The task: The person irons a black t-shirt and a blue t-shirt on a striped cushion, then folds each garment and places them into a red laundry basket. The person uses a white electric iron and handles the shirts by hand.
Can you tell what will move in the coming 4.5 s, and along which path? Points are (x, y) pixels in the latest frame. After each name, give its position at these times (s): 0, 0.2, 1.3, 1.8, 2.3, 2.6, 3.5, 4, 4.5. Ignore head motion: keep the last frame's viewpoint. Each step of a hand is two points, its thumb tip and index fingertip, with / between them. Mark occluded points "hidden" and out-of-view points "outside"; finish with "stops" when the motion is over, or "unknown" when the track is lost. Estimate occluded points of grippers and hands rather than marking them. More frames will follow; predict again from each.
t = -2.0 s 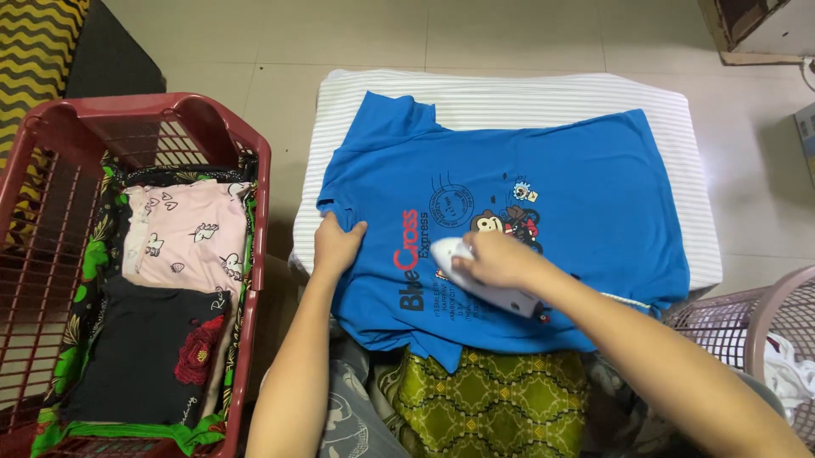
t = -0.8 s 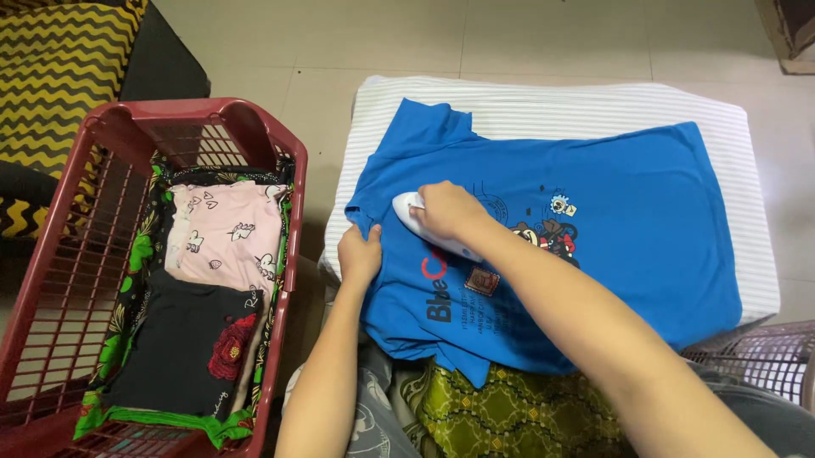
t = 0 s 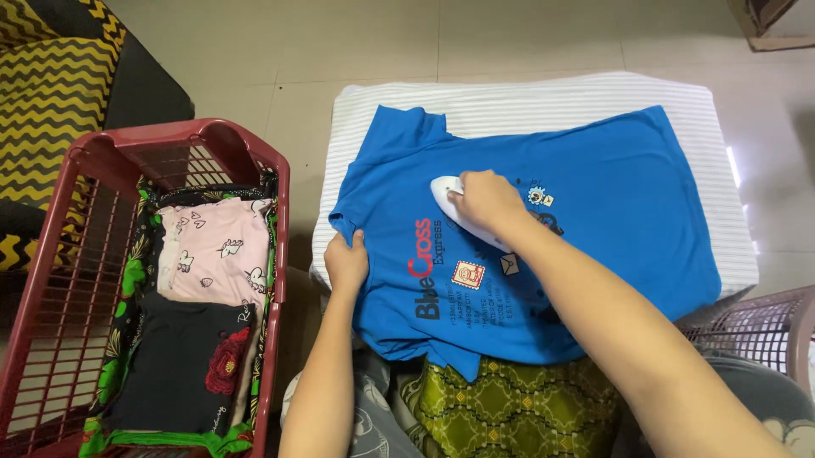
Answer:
blue t-shirt: (528, 242) (524, 244) (513, 234) (507, 240) (514, 233) (507, 231) (503, 239) (513, 235) (524, 207)
white electric iron: (469, 211) (476, 237) (579, 193) (646, 228) (512, 392) (515, 402) (523, 407) stops
left hand: (359, 231)/(354, 234) (358, 232)/(353, 235) (355, 231)/(350, 234) (355, 230)/(348, 234) (362, 237)/(350, 237) (363, 239)/(349, 237) (378, 245)/(361, 251) (367, 245)/(364, 238) (342, 142)/(343, 148)
right hand: (446, 199)/(462, 194) (453, 221)/(468, 211) (565, 172)/(580, 165) (637, 232)/(653, 220) (524, 387)/(533, 386) (528, 395)/(532, 390) (658, 230)/(697, 223) (697, 189)/(702, 190) (746, 106)/(741, 113)

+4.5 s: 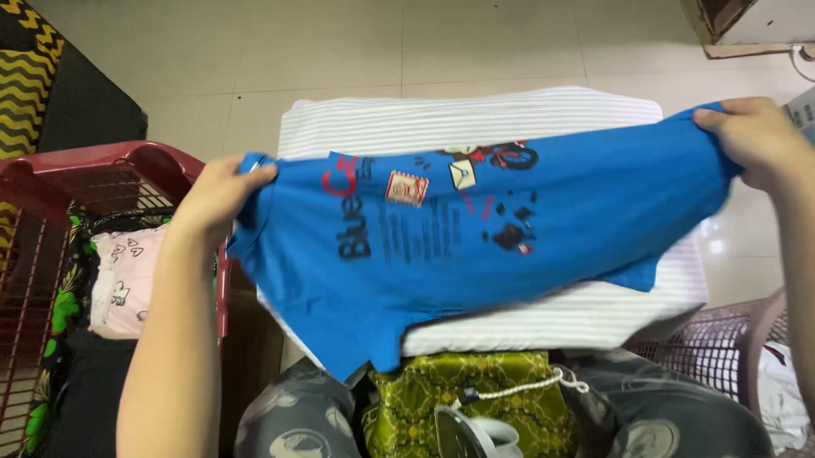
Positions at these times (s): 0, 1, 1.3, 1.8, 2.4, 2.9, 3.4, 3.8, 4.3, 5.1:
blue t-shirt: (478, 229) (473, 205) (469, 203) (449, 67) (485, 165) (476, 155) (465, 203) (466, 229) (471, 218) (464, 207)
white electric iron: (474, 436) (474, 436) (474, 436) (474, 436) (474, 436) (474, 436) (474, 436) (474, 436) (474, 436) (457, 259)
left hand: (275, 172)/(280, 176) (293, 279)/(295, 278) (287, 256)/(296, 261) outside (240, 128)/(242, 127) (217, 180)/(214, 180) (287, 278)/(291, 274) (294, 310)/(291, 306) (302, 304)/(300, 321) (294, 270)/(290, 274)
right hand: (701, 115)/(697, 121) (662, 242)/(664, 249) (660, 224)/(661, 237) outside (743, 65)/(732, 78) (746, 110)/(732, 118) (663, 236)/(665, 237) (666, 264)/(676, 263) (543, 450)/(519, 389) (432, 232)/(440, 242)

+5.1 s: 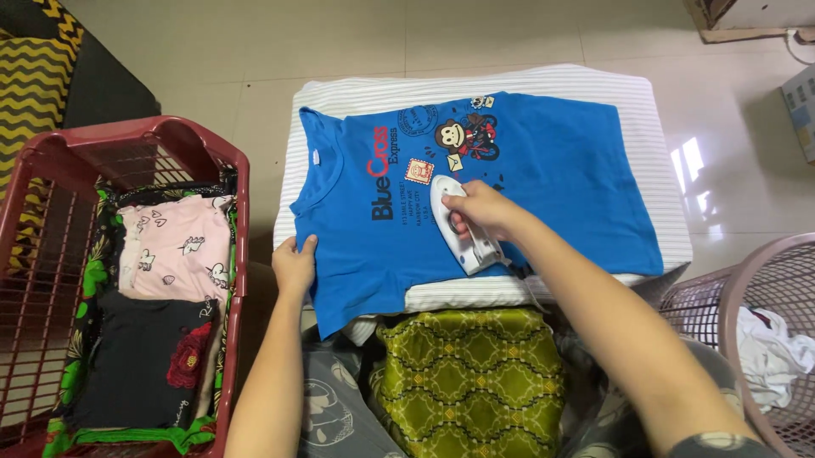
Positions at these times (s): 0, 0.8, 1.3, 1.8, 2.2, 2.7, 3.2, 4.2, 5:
blue t-shirt: (471, 184) (464, 196) stops
white electric iron: (465, 226) (574, 230) (521, 227) (636, 227) (497, 239) (629, 224) (529, 235) (556, 227) (594, 247)
right hand: (443, 199)/(450, 210) (558, 193)/(568, 207) (505, 196)/(508, 213) (624, 190)/(633, 206) (478, 209)/(488, 225) (618, 186)/(617, 208) (506, 215)/(515, 228) (543, 201)/(555, 198) (579, 216)/(595, 216)

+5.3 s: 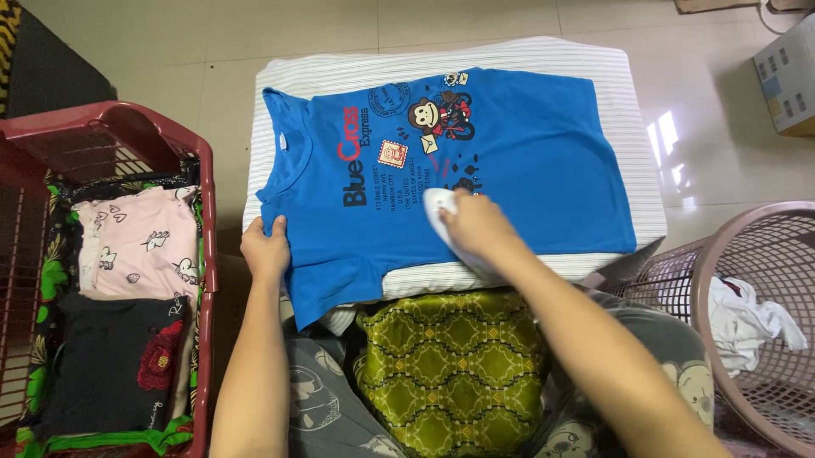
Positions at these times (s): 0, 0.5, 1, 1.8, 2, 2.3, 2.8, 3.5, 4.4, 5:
blue t-shirt: (436, 173) (436, 176) (451, 178) (449, 183) (450, 185) (453, 186) (455, 185) (447, 185) (443, 180) (439, 177)
white electric iron: (458, 229) (511, 197) (395, 195) (380, 216) (350, 252) (335, 212) (326, 213) (390, 224) (514, 207) (592, 185)
left hand: (281, 217)/(276, 220) (276, 218)/(276, 224) (275, 220)/(274, 227) (266, 221)/(269, 227) (266, 223)/(270, 228) (265, 226)/(271, 230) (268, 226)/(274, 237) (264, 224)/(270, 236) stops
right hand: (443, 211)/(459, 202) (488, 174)/(505, 169) (372, 181)/(384, 170) (349, 206)/(362, 195) (322, 240)/(336, 228) (301, 197)/(318, 188) (293, 208)/(309, 199) (369, 204)/(384, 195) (498, 178)/(518, 171) (580, 155)/(597, 158)

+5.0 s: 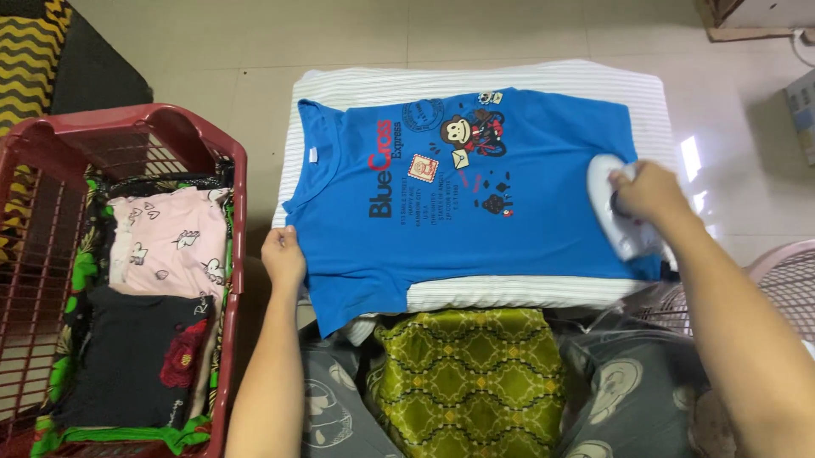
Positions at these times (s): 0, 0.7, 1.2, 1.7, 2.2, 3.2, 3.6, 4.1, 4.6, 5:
blue t-shirt: (465, 191) (467, 193) (462, 192) (461, 190) (464, 191) (468, 190) (458, 190) (475, 216) (505, 235) (466, 246)
white electric iron: (621, 207) (559, 257) (611, 239) (654, 229) (498, 342) (487, 374) stops
left hand: (291, 226)/(294, 239) (288, 226)/(292, 238) (287, 228)/(290, 239) (291, 229)/(293, 239) (294, 231)/(296, 241) (298, 230)/(298, 238) (330, 263)/(325, 263) (111, 239)/(99, 211) (152, 56)/(181, 67) (294, 134)/(299, 126)
right hand: (610, 177)/(628, 181) (552, 237)/(571, 230) (597, 211)/(610, 214) (642, 205)/(661, 210) (514, 347)/(514, 345) (589, 308)/(586, 284) (611, 242)/(631, 253) unknown

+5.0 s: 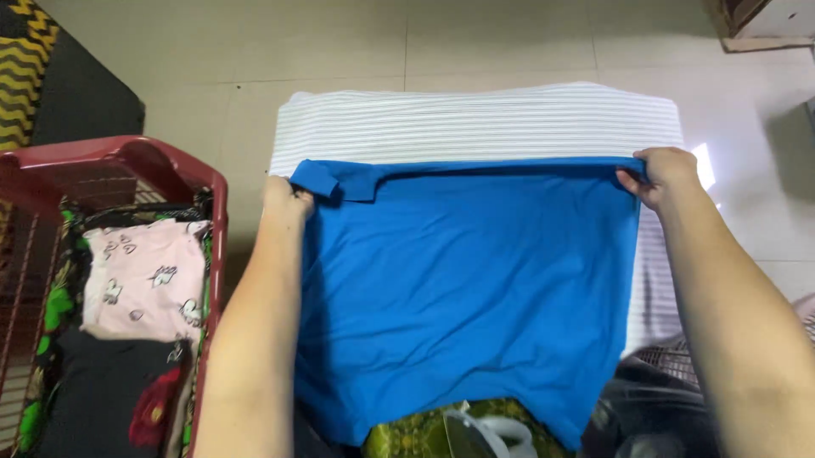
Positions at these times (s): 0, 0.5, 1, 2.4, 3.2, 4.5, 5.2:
blue t-shirt: (465, 286) (467, 262) (454, 268) (465, 229) (469, 186) (463, 197) (465, 228)
left hand: (283, 167)/(288, 158) (301, 148)/(278, 115) (301, 279)/(277, 281) (214, 202)/(225, 198) (332, 251)/(320, 243) (285, 242)/(295, 251) (281, 291)/(281, 302)
right hand: (638, 153)/(640, 147) (643, 134)/(653, 120) (601, 284)/(634, 281) (705, 194)/(711, 186) (651, 207)/(676, 185) (626, 221)/(647, 202) (637, 247)/(663, 242)

